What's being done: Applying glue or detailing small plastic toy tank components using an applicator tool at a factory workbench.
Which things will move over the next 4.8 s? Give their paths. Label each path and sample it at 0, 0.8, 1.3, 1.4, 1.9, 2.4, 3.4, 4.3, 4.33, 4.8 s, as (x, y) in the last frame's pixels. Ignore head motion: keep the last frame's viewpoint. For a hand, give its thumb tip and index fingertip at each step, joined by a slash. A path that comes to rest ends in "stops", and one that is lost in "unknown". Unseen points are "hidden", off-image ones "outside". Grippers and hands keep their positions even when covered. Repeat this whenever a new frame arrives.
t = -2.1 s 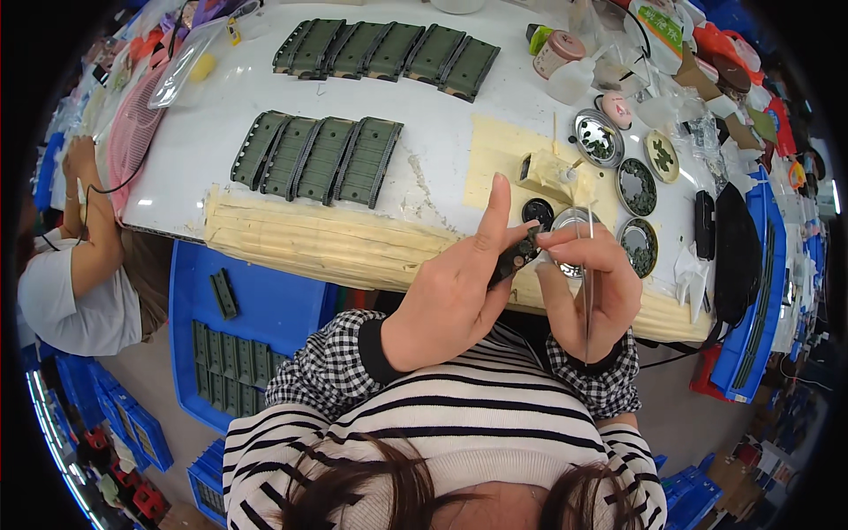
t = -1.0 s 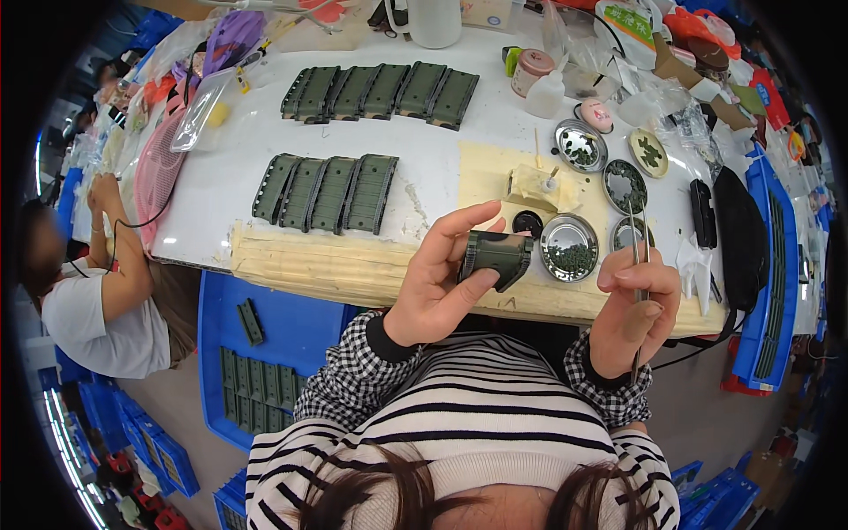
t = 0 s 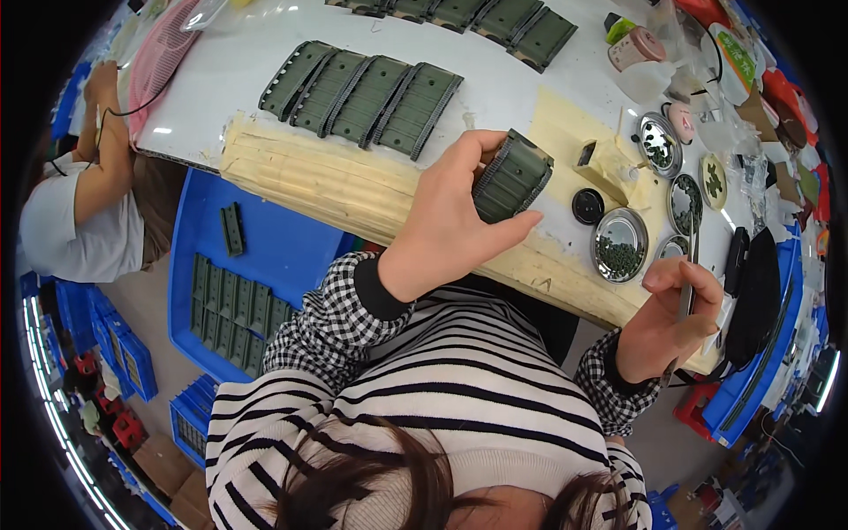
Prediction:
green toy tank hull: (511, 178) (478, 137) (470, 125) stops
metal tweezers: (688, 285) (635, 305) (642, 350) (622, 353) (624, 314) (650, 338) (565, 307) (534, 332) (531, 334) (517, 326)
crumpled white tissue: (716, 312) (716, 312) (716, 312) (716, 312) (712, 309) (701, 346) (709, 314) stops
slim craft knife: (724, 335) (724, 335) (724, 335) (724, 335) (724, 335) (724, 335) (722, 325) (647, 323) (634, 322) (578, 310)
left hand: (533, 214)/(516, 145) (489, 150)/(472, 100) (525, 193)/(529, 185) (575, 277)/(584, 283) (614, 317)/(615, 335) (648, 329)/(638, 364) (566, 299)/(572, 328) (531, 315)/(536, 356) (529, 316)/(535, 357) (515, 305)/(522, 341)
right hand: (718, 338)/(680, 260) (601, 292)/(644, 263) (610, 333)/(651, 303) (604, 337)/(640, 307) (713, 331)/(730, 319) (718, 355)/(724, 338) (724, 328)/(730, 316) (647, 347)/(663, 315) (637, 346)/(651, 313) (591, 342)/(592, 304)

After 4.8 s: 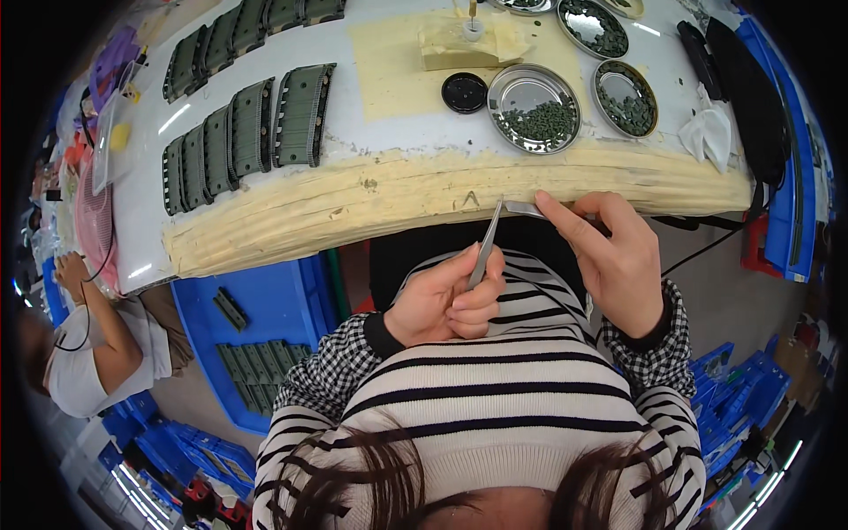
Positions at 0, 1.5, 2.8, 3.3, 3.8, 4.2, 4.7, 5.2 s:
metal tweezers: (481, 262) (487, 253) (483, 261) (480, 257) (480, 256) (477, 260) (467, 255) (490, 211)
slim craft knife: (535, 211) (537, 201) (533, 207) (532, 203) (533, 212) (530, 219) (729, 134) hidden
left hand: (470, 242)/(492, 277) (493, 262)/(521, 252) (478, 235)/(498, 260) (477, 225)/(482, 267) (476, 218)/(482, 266) (475, 217)/(477, 270) (459, 216)/(478, 261) (443, 153)/(489, 133)
right hand: (580, 237)/(546, 195) (581, 234)/(547, 187) (574, 232)/(542, 193) (574, 237)/(540, 189) (571, 240)/(540, 194) (571, 241)/(539, 196) (734, 164)/(737, 133) (621, 198)/(628, 165)

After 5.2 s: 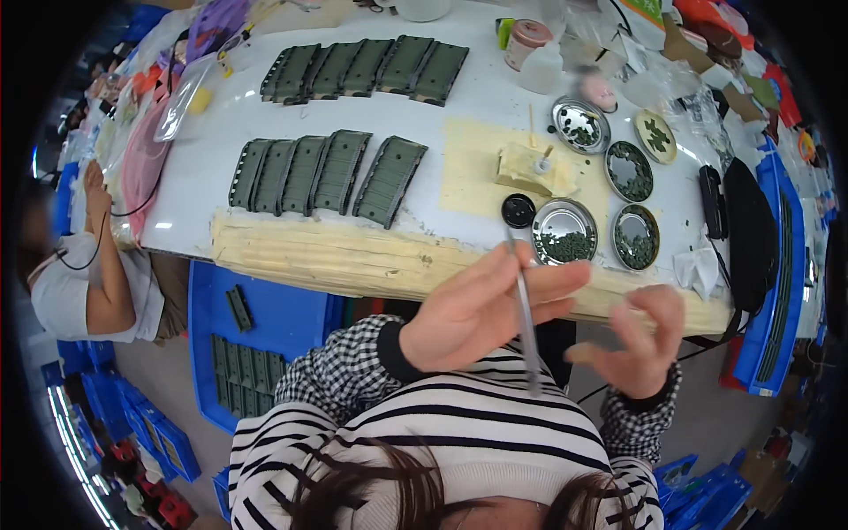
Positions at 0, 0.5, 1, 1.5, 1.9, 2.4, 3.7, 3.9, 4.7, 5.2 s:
green toy tank hull: (390, 180) (403, 169) (367, 159) (356, 171) stops
green toy tank hull: (439, 73) (439, 73) (439, 73) (474, 48) (402, 245) (442, 224) (499, 273) (498, 276) (469, 247) (470, 242)
metal tweezers: (523, 307) (646, 324) (680, 311) (688, 322) (681, 213) (665, 188) (596, 279) (595, 277) (681, 214) (612, 250)
left hand: (504, 257)/(540, 254) (437, 209)/(439, 149) (382, 161)/(361, 112) (466, 70)/(445, 64) (397, 249)/(399, 158) (436, 211)/(431, 173) (488, 225)/(495, 268) (487, 225)/(498, 273) (478, 247)/(465, 180) (480, 240)/(472, 186)
right hand: (614, 316)/(625, 295) (636, 344)/(637, 291) (704, 337)/(671, 262) (707, 329)/(673, 267) (655, 195)/(649, 185) (640, 175)/(635, 174) (552, 276)/(538, 255) (549, 276)/(533, 256) (649, 198)/(639, 189) (574, 240)/(573, 229)

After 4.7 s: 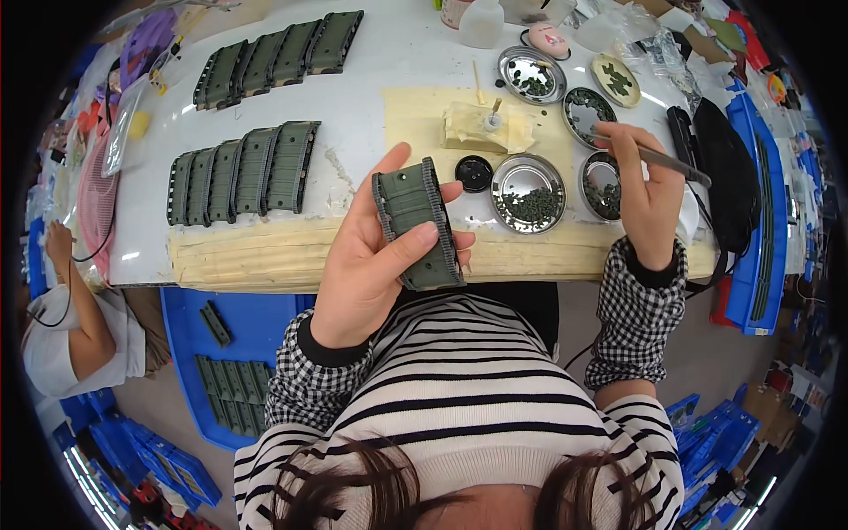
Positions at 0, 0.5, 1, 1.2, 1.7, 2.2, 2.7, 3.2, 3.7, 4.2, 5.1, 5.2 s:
green toy tank hull: (417, 225) (417, 220) (418, 224) (426, 230) (465, 253) (457, 244) (457, 242) (455, 239) stops
metal tweezers: (649, 155) (578, 202) (572, 199) (579, 199) (567, 218) (552, 287) (542, 288) (541, 297) stops
left hand: (427, 224)/(403, 153) (427, 215)/(411, 158) (412, 204)/(436, 205) (419, 204)/(443, 219) (443, 204)/(466, 243) (436, 199)/(464, 233) (440, 204)/(467, 230) stops
right hand: (610, 142)/(598, 133) (535, 197)/(531, 186) (530, 196)/(524, 183) (538, 197)/(523, 187) (528, 219)/(498, 216) (490, 299)/(479, 240) (495, 281)/(476, 242) (486, 288)/(472, 245) (477, 301)/(470, 248) (485, 288)/(467, 247) stops

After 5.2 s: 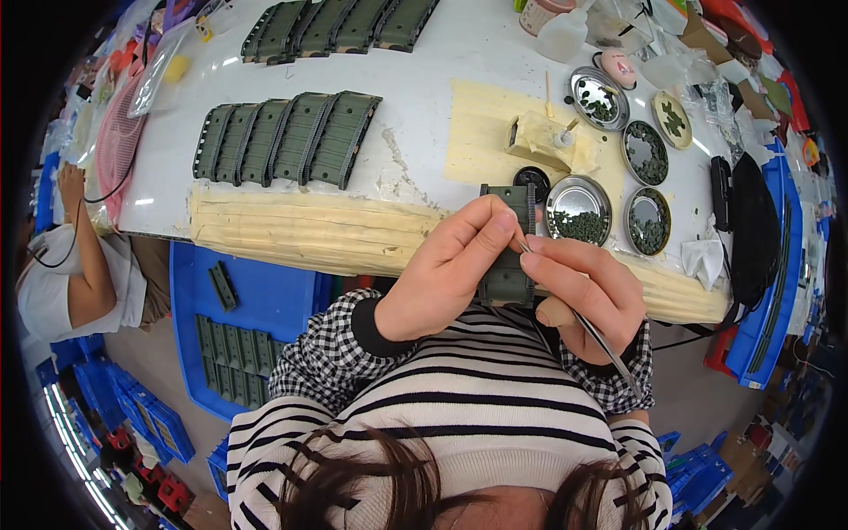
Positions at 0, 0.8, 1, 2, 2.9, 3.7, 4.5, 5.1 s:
green toy tank hull: (507, 246) (504, 244) (503, 244) (452, 224) (451, 211) (450, 214) (456, 215) (458, 220)
metal tweezers: (583, 319) (580, 315) (579, 314) (599, 217) (604, 277) (599, 276) (589, 301) (589, 316)
left hand: (502, 216)/(518, 246) (499, 215)/(514, 241) (499, 215)/(514, 241) (469, 227)/(469, 172) (452, 201)/(462, 169) (455, 203)/(464, 172) (455, 202)/(465, 169) (454, 212)/(463, 176)

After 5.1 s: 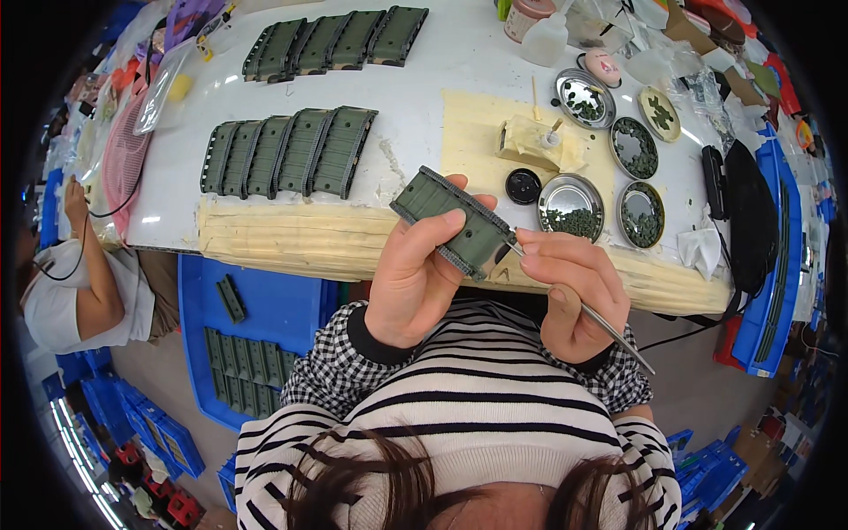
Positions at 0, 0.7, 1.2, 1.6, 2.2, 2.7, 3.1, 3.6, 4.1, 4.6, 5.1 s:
green toy tank hull: (453, 223) (460, 219) (461, 222) (459, 216) (429, 186) (446, 210) (468, 232) (485, 239) (487, 244) (509, 248) (506, 240)
metal tweezers: (583, 306) (580, 318) (572, 323) (588, 303) (619, 288) (620, 243) (614, 240) (615, 233) (612, 232) (619, 275) (609, 275)
left hand: (449, 215)/(457, 181) (456, 211)/(462, 172) (456, 212)/(460, 174) (450, 202)/(460, 169) (359, 147)/(450, 147) (450, 203)/(450, 158) (472, 216)/(476, 169) (480, 213)/(491, 230) (479, 219)/(489, 239) (507, 216)/(521, 242) (489, 199)/(515, 226)
right hand: (534, 279)/(529, 257) (531, 300)/(534, 260) (529, 295)/(532, 258) (551, 304)/(548, 253) (602, 277)/(582, 243) (589, 227)/(585, 220) (581, 222)/(579, 215) (581, 217)/(578, 211) (576, 217)/(577, 207) (560, 259)/(560, 234) (547, 281)/(550, 233)

